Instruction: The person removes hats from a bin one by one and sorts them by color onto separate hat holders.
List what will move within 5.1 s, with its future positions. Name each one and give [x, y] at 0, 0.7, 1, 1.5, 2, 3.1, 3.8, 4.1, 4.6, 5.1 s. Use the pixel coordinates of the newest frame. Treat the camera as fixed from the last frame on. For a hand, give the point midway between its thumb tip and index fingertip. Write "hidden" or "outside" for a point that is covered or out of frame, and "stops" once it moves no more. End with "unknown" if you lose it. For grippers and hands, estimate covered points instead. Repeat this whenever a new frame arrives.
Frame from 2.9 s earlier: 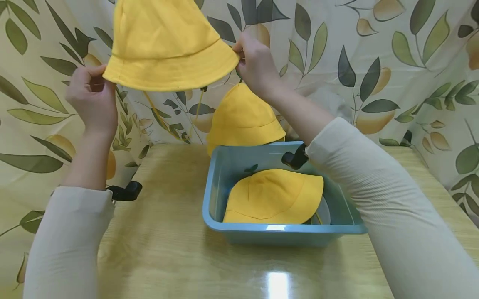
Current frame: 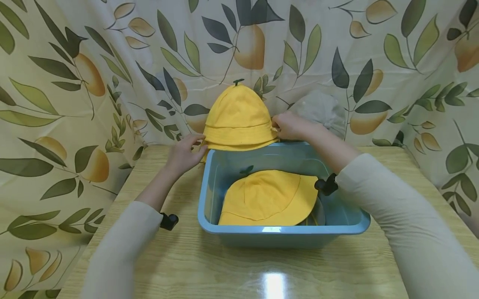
yellow bucket hat with green sprout: [267, 199] [267, 199] [267, 199] [267, 199] [267, 199] [270, 199] [273, 190] [274, 186] [273, 166] [268, 152]
left hand: [214, 142] [225, 163] [233, 178] [235, 195] [234, 198] unknown
right hand: [288, 130] [268, 131] [260, 142] [250, 162] [257, 174] [278, 171] [289, 158] [293, 152] [301, 127] [309, 110]

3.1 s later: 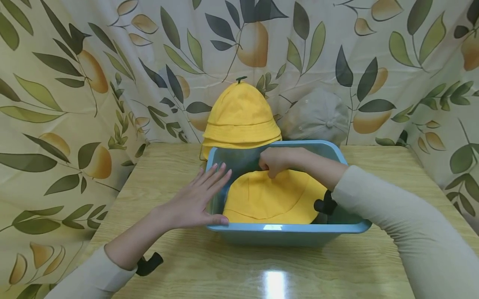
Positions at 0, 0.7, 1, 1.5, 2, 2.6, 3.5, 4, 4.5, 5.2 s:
yellow bucket hat with green sprout: [272, 198] [275, 189] [277, 184] [276, 164] [271, 151] [269, 161] [271, 160] [282, 156] [276, 153] [270, 148]
right hand: [281, 170] [292, 156] [296, 150] [304, 126] [313, 109] [320, 125] [315, 105] [295, 102] [321, 115] [340, 131]

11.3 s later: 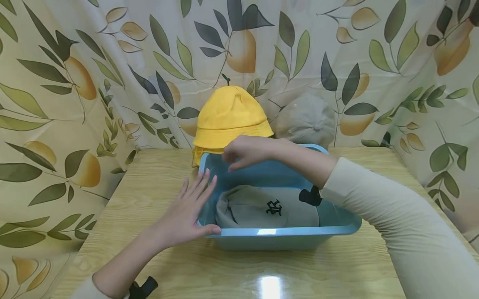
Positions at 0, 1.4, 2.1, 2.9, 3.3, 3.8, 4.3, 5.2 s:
gray baseball cap with black letter R: [266, 208] [264, 211] [266, 209] [270, 200] [268, 187] [266, 152] [289, 158] [273, 170]
left hand: [228, 203] [227, 202] [229, 201] [227, 200] [226, 199] [238, 185] [266, 179] [265, 186]
right hand: [238, 169] [239, 198] [239, 194] [262, 169] [281, 150] [297, 118] [313, 110] [297, 125]

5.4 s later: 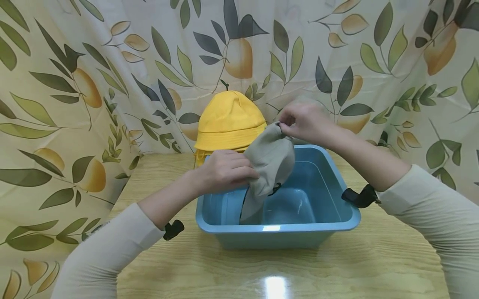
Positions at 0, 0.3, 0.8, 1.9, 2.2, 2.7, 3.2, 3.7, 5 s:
gray baseball cap with black letter R: [268, 168] [269, 164] [272, 152] [261, 126] [258, 125] [267, 108] [294, 94] [291, 97] [305, 97]
left hand: [264, 177] [266, 169] [268, 131] [236, 93] [229, 103] [249, 112] [289, 104] [277, 110] [296, 116]
right hand: [289, 124] [291, 119] [299, 110] [310, 145] [313, 147] [321, 125] [322, 112] [339, 116] [339, 117]

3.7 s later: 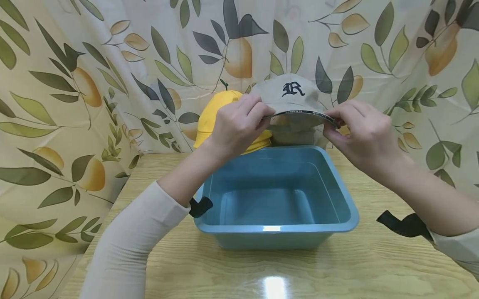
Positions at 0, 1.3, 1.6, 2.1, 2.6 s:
gray baseball cap with black letter R: [290, 97] [305, 97] [306, 101] [307, 119] [304, 130]
left hand: [275, 110] [295, 117] [297, 121] [302, 140] [308, 160]
right hand: [337, 117] [338, 118] [342, 123] [345, 146] [345, 166]

